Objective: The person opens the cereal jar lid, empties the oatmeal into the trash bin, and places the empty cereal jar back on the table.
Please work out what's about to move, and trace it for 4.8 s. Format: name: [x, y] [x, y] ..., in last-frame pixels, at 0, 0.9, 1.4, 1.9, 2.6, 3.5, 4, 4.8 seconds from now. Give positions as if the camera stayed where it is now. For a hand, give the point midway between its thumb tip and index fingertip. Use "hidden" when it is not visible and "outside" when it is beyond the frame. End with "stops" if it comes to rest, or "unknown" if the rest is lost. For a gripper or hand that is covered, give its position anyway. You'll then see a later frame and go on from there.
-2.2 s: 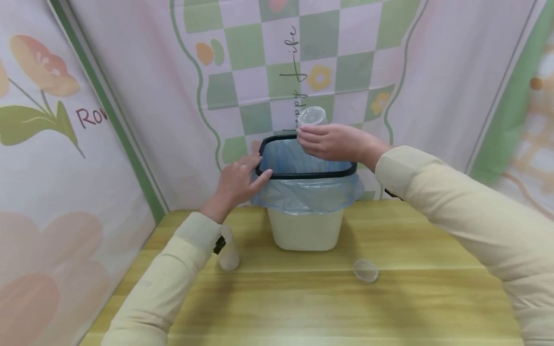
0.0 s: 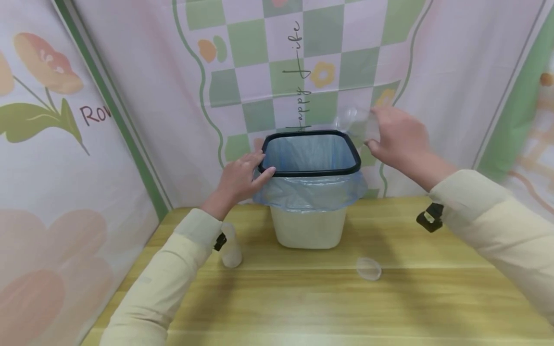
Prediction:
clear plastic jar: [357, 123] [385, 158] [390, 187] [376, 211] [357, 236] [336, 261] [327, 270] [320, 279]
right hand: [382, 127] [396, 168] [397, 194] [383, 212] [363, 242] [343, 266] [333, 276] [326, 283]

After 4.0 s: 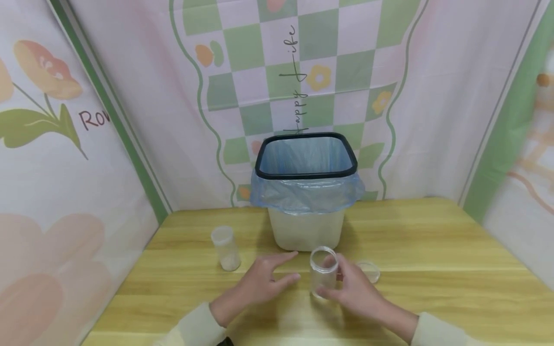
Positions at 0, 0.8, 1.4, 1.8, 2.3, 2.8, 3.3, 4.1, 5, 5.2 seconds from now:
clear plastic jar: [324, 273] [317, 281] [318, 283] [316, 288] stops
clear plastic jar: [226, 249] [226, 249] [226, 249] [226, 249] [226, 249] [226, 248] [227, 249] [232, 253] [268, 271] [275, 272]
translucent round jar lid: [222, 235] [222, 235] [222, 235] [222, 235] [222, 235] [222, 234] [222, 234] [229, 235] [275, 251] [283, 255]
left hand: [309, 264] [324, 274] [325, 275] [301, 258] [244, 231] [234, 240] [242, 246] [249, 249] [285, 271] [292, 275]
right hand: [331, 279] [324, 286] [327, 285] [336, 284] [341, 277] [341, 280] [342, 281] [347, 271] [337, 264] [332, 264]

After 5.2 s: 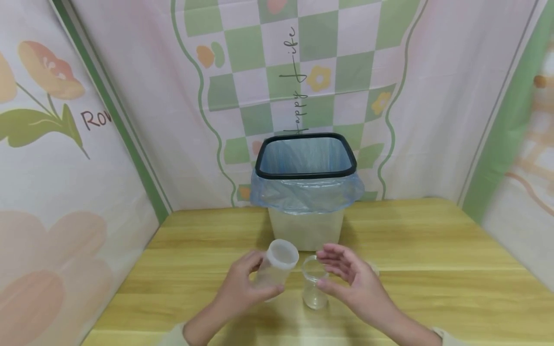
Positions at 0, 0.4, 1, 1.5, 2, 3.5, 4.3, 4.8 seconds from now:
clear plastic jar: [274, 271] [286, 274] [296, 279] [295, 282] [292, 298] [293, 287] [295, 296] [297, 287]
translucent round jar lid: [283, 254] [299, 259] [313, 267] [313, 267] [311, 274] [313, 271] [309, 271] [318, 274]
left hand: [292, 273] [304, 281] [313, 287] [313, 289] [308, 295] [312, 293] [310, 295] [315, 294]
right hand: [331, 263] [318, 266] [317, 267] [318, 269] [317, 274] [320, 273] stops

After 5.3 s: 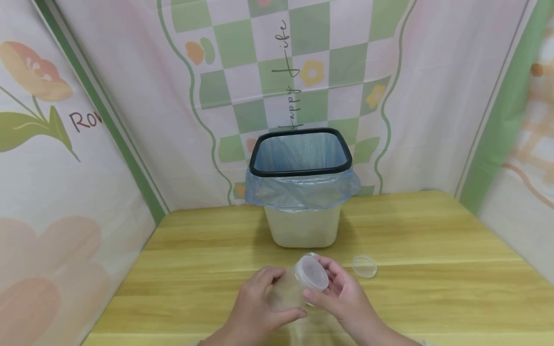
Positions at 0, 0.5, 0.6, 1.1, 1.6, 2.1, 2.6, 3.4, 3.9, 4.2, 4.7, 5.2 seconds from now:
clear plastic jar: [293, 287] [296, 307] [295, 308] [290, 292] [290, 290] [291, 299] [289, 286] [289, 289] [290, 296] [287, 294] [281, 289] [279, 289]
translucent round jar lid: [313, 274] [312, 281] [312, 282] [307, 271] [312, 275] [307, 276] [309, 273] [309, 273] [320, 263] [337, 254] [352, 254] [353, 258]
left hand: [310, 294] [311, 302] [311, 304] [308, 292] [309, 294] [308, 298] [308, 292] [309, 294] [307, 296] [302, 293] [296, 289] [293, 288]
right hand: [318, 275] [317, 282] [316, 283] [320, 271] [316, 275] [312, 277] [317, 271] [317, 274] [331, 260] [348, 252] [359, 254] [360, 259]

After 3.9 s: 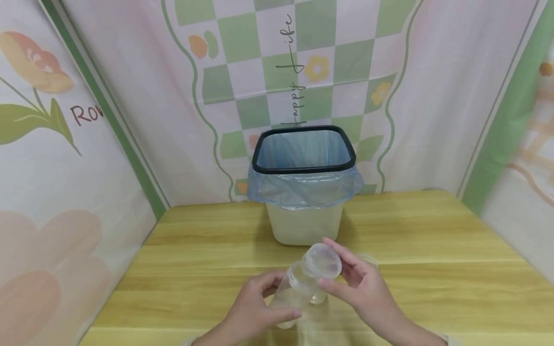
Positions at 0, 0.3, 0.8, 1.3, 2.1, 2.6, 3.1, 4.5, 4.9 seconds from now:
clear plastic jar: [292, 294] [289, 292] [283, 287] [280, 287] [280, 288] [280, 290] [282, 299] [285, 305] [285, 304]
translucent round jar lid: [323, 261] [340, 253] [355, 253] [354, 257] [354, 273] [353, 286] stops
left hand: [309, 294] [304, 291] [298, 287] [295, 286] [294, 288] [294, 290] [295, 296] [299, 303] [298, 295]
right hand: [334, 259] [351, 251] [362, 253] [362, 259] [363, 274] [364, 286] stops

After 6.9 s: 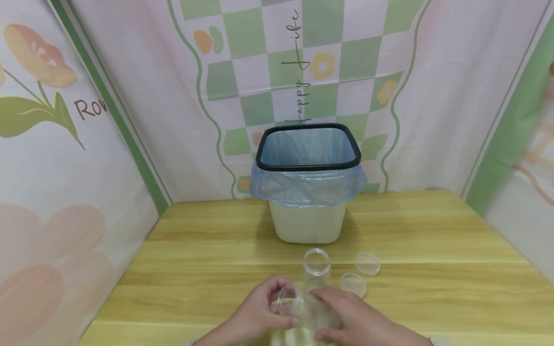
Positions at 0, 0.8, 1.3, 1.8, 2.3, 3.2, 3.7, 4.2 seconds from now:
clear plastic jar: [307, 310] [310, 309] [314, 308] [323, 303] [335, 291] [356, 220] [370, 155] [359, 115]
left hand: [307, 305] [301, 287] [276, 227] [261, 174] [271, 154] [276, 152] stops
right hand: [322, 312] [322, 315] [328, 313] [334, 310] [344, 298] [365, 229] [383, 168] [377, 125]

